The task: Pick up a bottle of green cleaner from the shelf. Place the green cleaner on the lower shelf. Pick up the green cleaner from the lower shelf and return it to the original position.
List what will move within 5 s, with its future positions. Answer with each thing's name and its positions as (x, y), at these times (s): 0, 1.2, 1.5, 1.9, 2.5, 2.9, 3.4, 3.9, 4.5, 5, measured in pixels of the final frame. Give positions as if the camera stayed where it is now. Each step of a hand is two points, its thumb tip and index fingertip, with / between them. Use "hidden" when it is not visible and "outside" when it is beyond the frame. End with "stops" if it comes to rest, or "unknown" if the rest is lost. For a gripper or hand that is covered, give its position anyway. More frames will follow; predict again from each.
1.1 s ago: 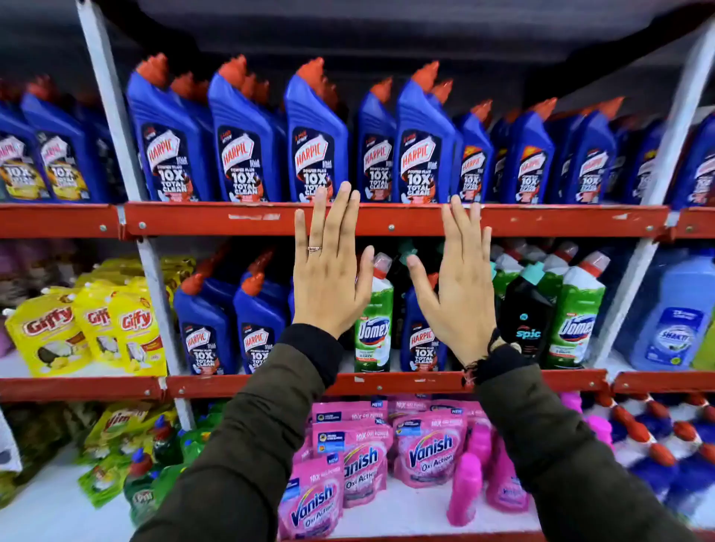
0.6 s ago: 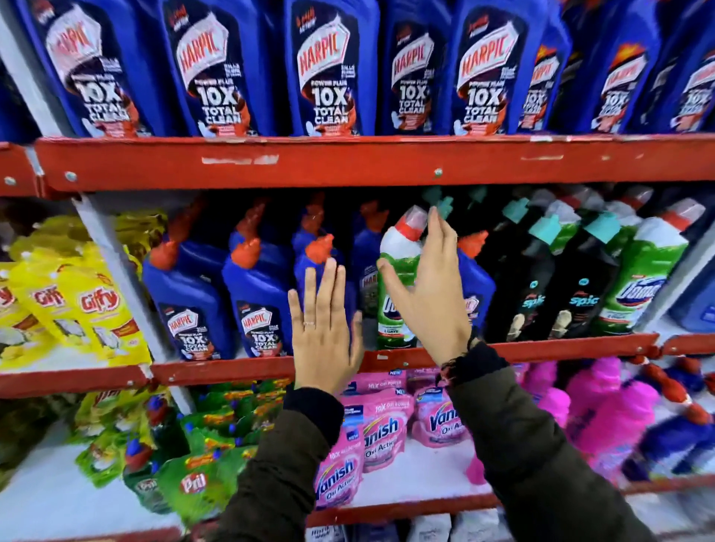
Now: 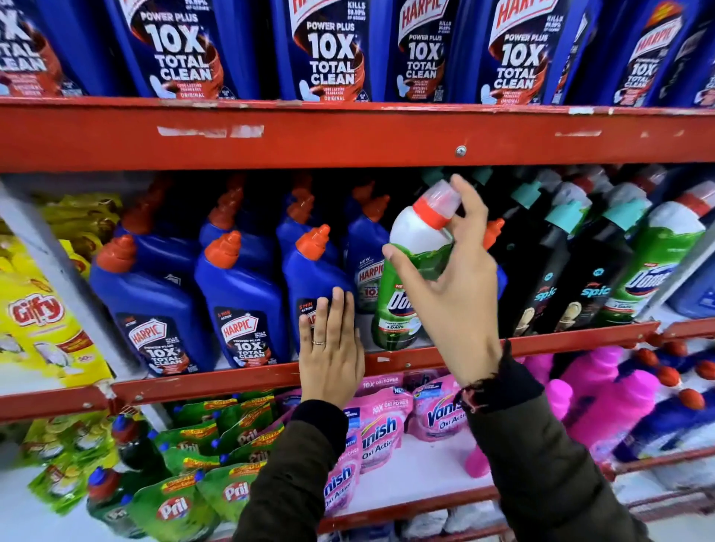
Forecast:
green Domex cleaner bottle: (413, 268) (408, 450) stops
blue Harpic bottle with orange cap: (495, 274) (495, 274) (495, 274) (457, 286) (399, 292) stops
black Spic bottle with teal cap: (592, 272) (592, 272) (592, 272) (592, 272) (592, 272) (595, 270) (598, 268) (545, 276) (466, 288) (471, 282)
right hand: (393, 245)/(460, 180) (388, 453)/(415, 399) (445, 322)/(494, 291) (439, 261)/(459, 256) (376, 275)/(408, 246) (580, 203)/(610, 191) (592, 230)/(631, 236) (550, 208)/(576, 209) (450, 246)/(493, 228) (384, 441)/(417, 412)

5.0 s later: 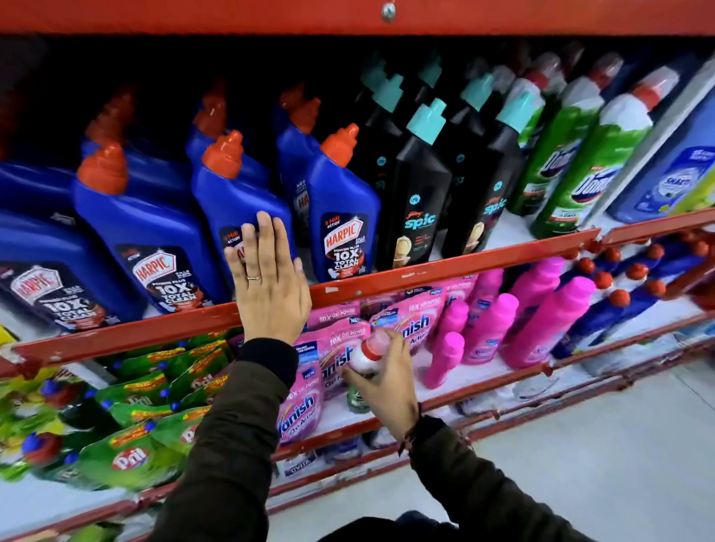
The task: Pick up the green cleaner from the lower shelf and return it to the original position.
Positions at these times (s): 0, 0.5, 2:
green Domex cleaner bottle: (364, 373) (420, 296) (565, 154)
left hand: (291, 255)/(265, 220) (291, 253)/(266, 218) (316, 236)/(277, 190)
right hand: (340, 368)/(372, 337) (403, 277)/(428, 249) (526, 148)/(582, 105)

